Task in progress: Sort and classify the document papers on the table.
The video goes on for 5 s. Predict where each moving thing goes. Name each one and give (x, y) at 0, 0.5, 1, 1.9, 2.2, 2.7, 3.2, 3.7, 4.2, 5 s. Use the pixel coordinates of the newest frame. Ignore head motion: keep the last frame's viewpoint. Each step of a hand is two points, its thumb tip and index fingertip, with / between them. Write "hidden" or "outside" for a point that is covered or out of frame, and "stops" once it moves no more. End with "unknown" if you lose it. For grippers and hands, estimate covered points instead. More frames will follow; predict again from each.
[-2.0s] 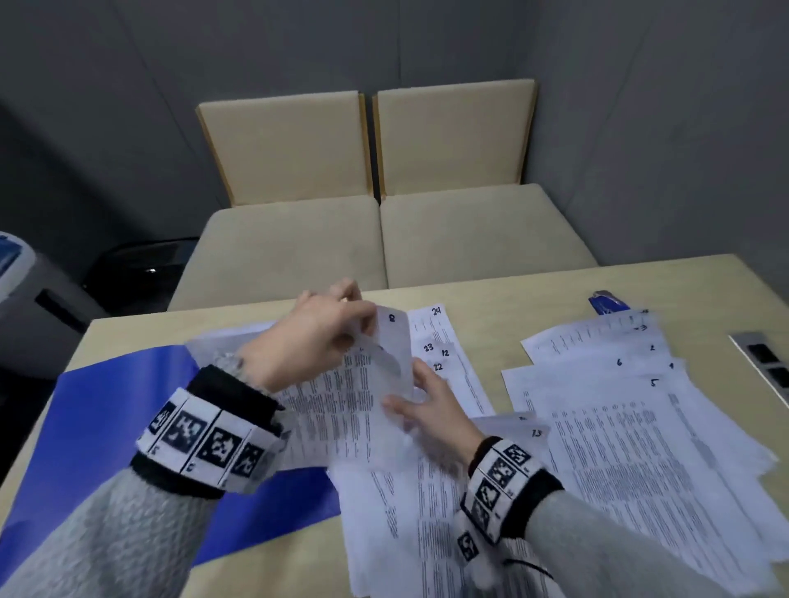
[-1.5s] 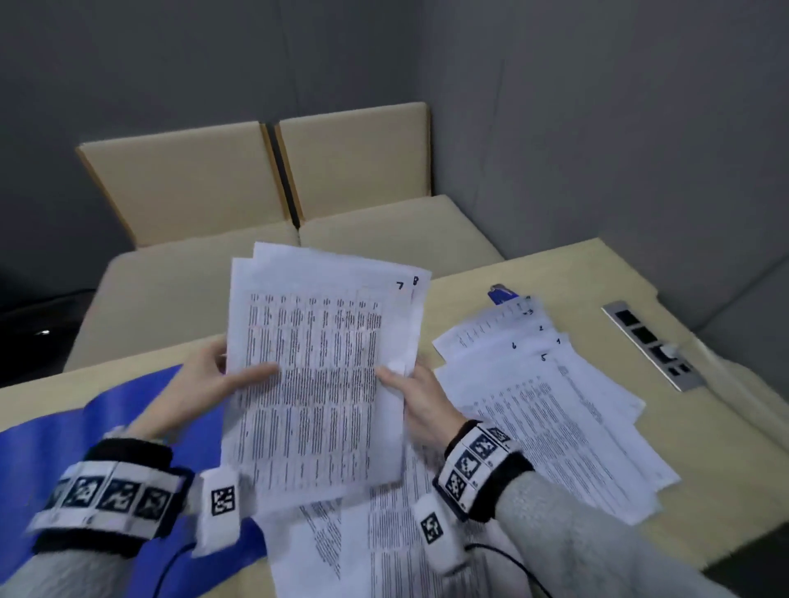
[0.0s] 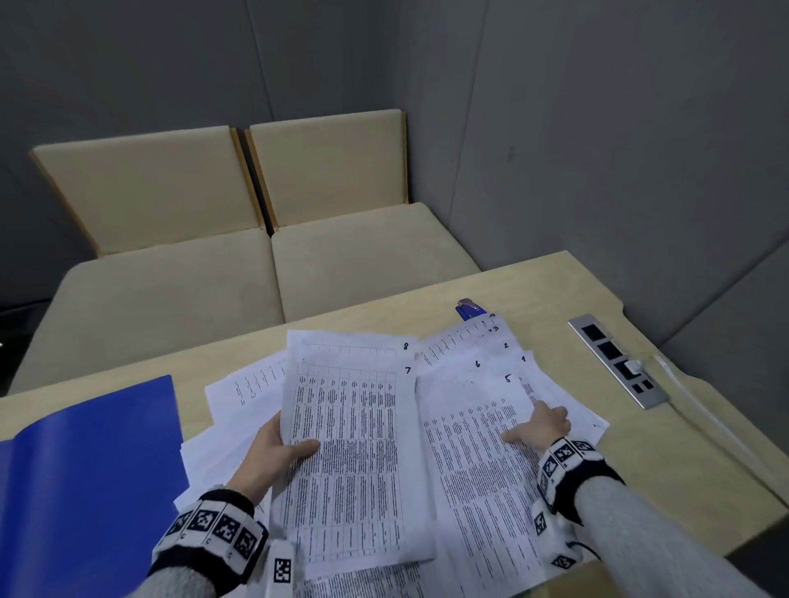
printed sheets numbered 7 and 8: (354, 450) (351, 459) (323, 468) (341, 357) (343, 353) (336, 349) (305, 321) hidden hidden hidden
printed sheets numbered 5 and 6: (481, 475) (502, 381) (405, 496) (355, 477) (359, 473) (353, 472) (340, 450) hidden hidden hidden
stack of printed sheets with page 1 on top: (549, 388) (549, 388) (549, 388) (549, 388) (498, 439) (485, 454) (511, 383) (418, 419) (517, 327) (484, 342)
left hand: (315, 447)/(310, 423) (314, 450)/(305, 420) (309, 452)/(301, 424) (304, 446)/(298, 422) (308, 443)/(302, 417) (303, 433)/(296, 410) (279, 409)/(278, 390) (360, 351)/(373, 344) (473, 369)/(449, 354) (438, 370)/(424, 347)
right hand: (505, 437)/(538, 413) (555, 319)/(558, 305) (440, 470)/(437, 454) (521, 410)/(548, 357) (521, 416)/(547, 376) (518, 431)/(545, 401) (568, 355)/(564, 340) (469, 359)/(472, 352) (531, 349)/(542, 324) (537, 363)/(533, 346)

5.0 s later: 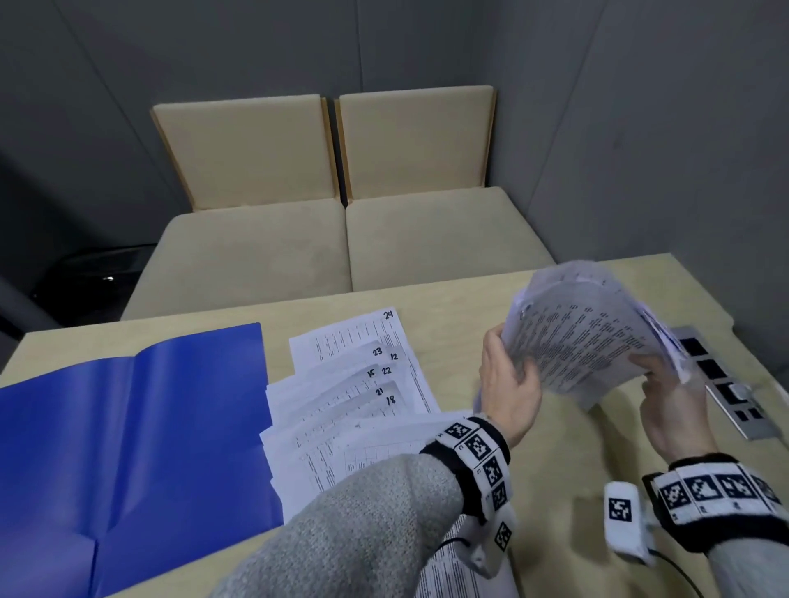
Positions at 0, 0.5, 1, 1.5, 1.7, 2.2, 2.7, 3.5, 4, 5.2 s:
stack of printed sheets with page 1 on top: (589, 335) (575, 421) (594, 445) stops
pile of printed sheets with page 13 on top: (394, 444) (394, 444) (408, 530) (362, 520) (364, 525) (372, 538) (366, 532) (357, 540) (363, 543) (362, 524)
printed sheet numbered 10: hidden hidden (432, 420) (398, 402) (397, 406) hidden hidden (381, 415) (209, 425) (161, 475)
left hand: (528, 357)/(516, 331) (435, 388)/(435, 377) (376, 447)/(371, 435) (314, 445)/(310, 436) (321, 460)/(316, 443) (340, 451)/(329, 453) (332, 418)/(327, 408) (341, 405)/(334, 409) (126, 353)/(133, 357) (363, 417)/(362, 419)
right hand: (636, 367)/(636, 348) (636, 390)/(633, 377) (465, 413)/(477, 401) (427, 417)/(414, 395) (424, 417)/(410, 394) (417, 413)/(417, 412) (412, 425)/(417, 427) (401, 432)/(422, 405) (400, 439)/(413, 415) (403, 426)/(403, 425)

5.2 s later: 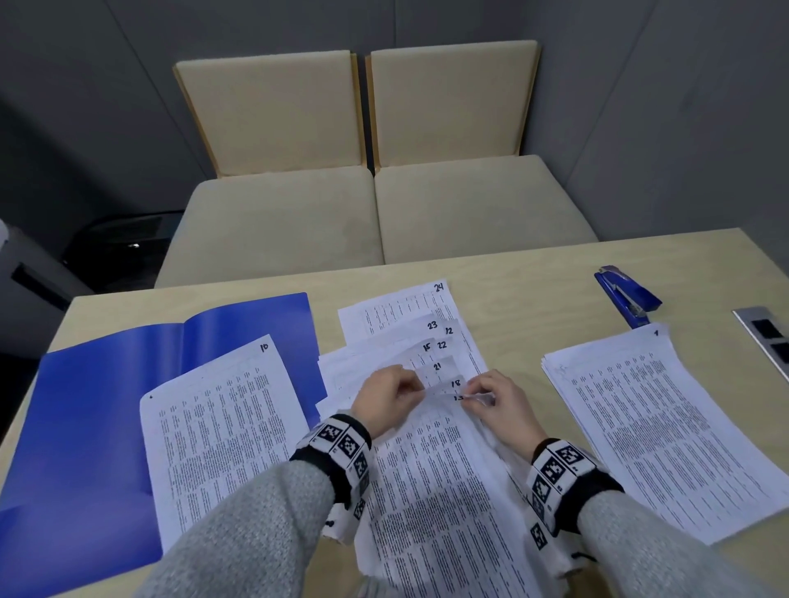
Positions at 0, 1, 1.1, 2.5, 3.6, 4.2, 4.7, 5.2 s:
pile of printed sheets with page 13 on top: (438, 499) (442, 498) (442, 498) (442, 493) (441, 487) (437, 481) (439, 482) (432, 477)
left hand: (423, 392)/(421, 394) (413, 368)/(415, 363) (406, 364)/(412, 366) (414, 372)/(413, 371) (403, 359)/(400, 348) (390, 340)/(389, 326) (400, 332)/(400, 353) (395, 329)/(393, 320)
right hand: (463, 402)/(464, 401) (463, 407)/(466, 391) (461, 409)/(464, 404) (452, 399)/(457, 395) (454, 398)/(457, 395) (453, 389)/(457, 367) (448, 385)/(452, 380) (455, 383)/(465, 339)

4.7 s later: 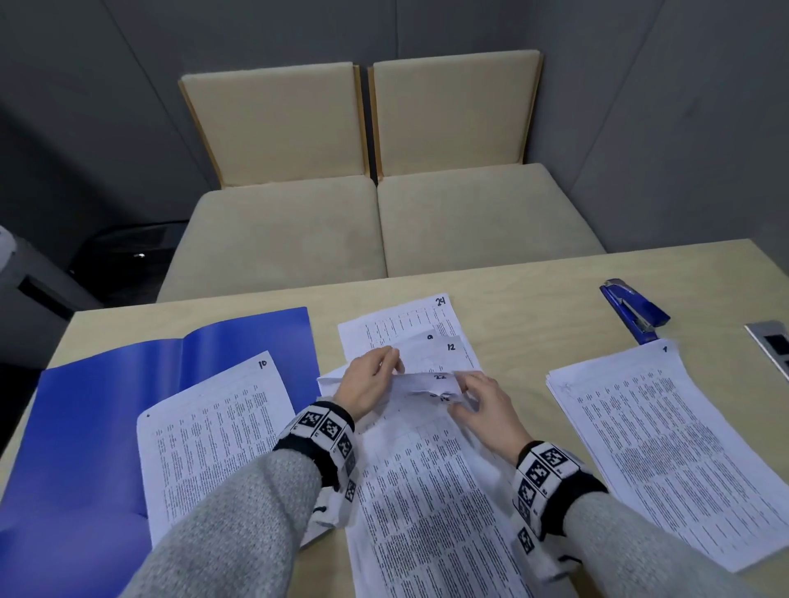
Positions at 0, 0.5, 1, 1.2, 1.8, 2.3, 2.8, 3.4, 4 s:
stack of printed sheets with page 1 on top: (672, 449) (672, 449) (672, 449) (672, 449) (672, 449) (672, 449) (672, 449) (645, 462) (713, 426)
pile of printed sheets with page 13 on top: (440, 508) (433, 501) (433, 504) (432, 509) (430, 521) (425, 516) (444, 518) stops
printed sheet numbered 10: (222, 456) (222, 456) (222, 456) (222, 456) (222, 456) (222, 456) (184, 550) (553, 327) (554, 448)
printed sheet numbered 9: (419, 342) (419, 342) (421, 355) (421, 356) (254, 280) (257, 479) (257, 448) (448, 283) (530, 426)
left hand: (400, 350)/(400, 370) (395, 345)/(393, 335) (401, 348)/(405, 346) (403, 350)/(408, 348) (130, 209)/(143, 208) (236, 382)/(246, 377) (231, 363)/(243, 332) (361, 180)/(380, 178) (476, 332)/(487, 327)
right hand: (450, 404)/(453, 399) (457, 402)/(466, 356) (456, 400)/(472, 350) (457, 401)/(461, 369) (460, 413)/(462, 387) (461, 413)/(464, 388) (502, 390)/(510, 363) (673, 457)/(730, 427) (778, 416)/(769, 402)

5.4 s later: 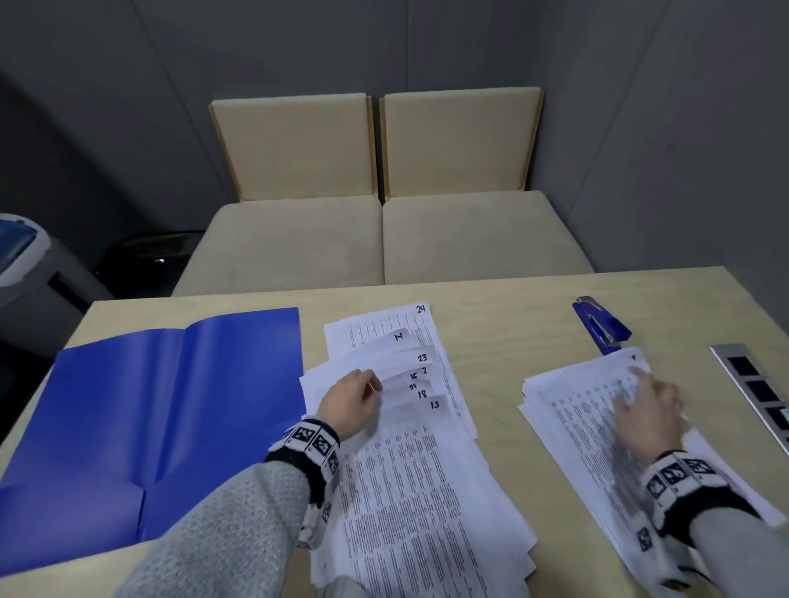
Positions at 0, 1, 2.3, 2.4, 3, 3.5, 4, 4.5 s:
pile of printed sheets with page 13 on top: (413, 499) (404, 510) (403, 505) (403, 503) (400, 493) stops
printed sheet numbered 12: hidden hidden hidden hidden hidden (418, 357) (417, 363) (383, 351)
left hand: (376, 390)/(379, 389) (381, 396)/(377, 398) (404, 395)/(392, 367) (402, 387)/(393, 386) (380, 360)/(381, 365) (382, 371)/(379, 368) (389, 362)/(380, 378) (348, 337)/(360, 326)
right hand: (621, 404)/(632, 375) (449, 425)/(452, 424) (433, 420)/(437, 418) (432, 417)/(436, 414) (427, 411)/(429, 410) (429, 410)/(436, 391) (427, 409)/(428, 400) (429, 407)/(422, 390)

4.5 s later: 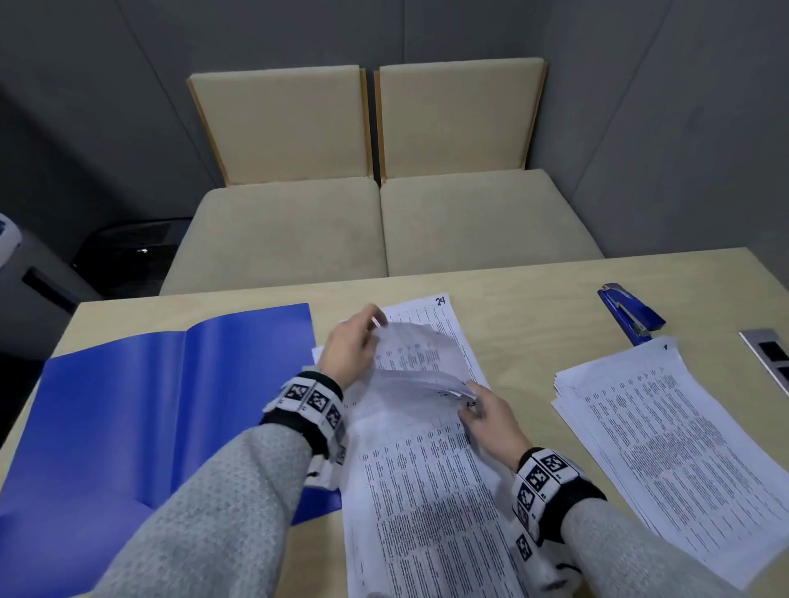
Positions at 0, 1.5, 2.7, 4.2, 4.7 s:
pile of printed sheets with page 13 on top: (438, 503) (441, 479) (439, 476) (448, 484) (467, 515)
printed sheet numbered 12: (413, 353) (245, 418) stops
left hand: (373, 337)/(385, 325) (404, 353)/(393, 356) (398, 354)/(392, 350) (420, 383)/(414, 372) (426, 421)/(424, 416)
right hand: (460, 408)/(451, 390) (458, 392)/(451, 382) (443, 385)/(448, 382) (495, 392)/(486, 358) (494, 408)/(498, 406)

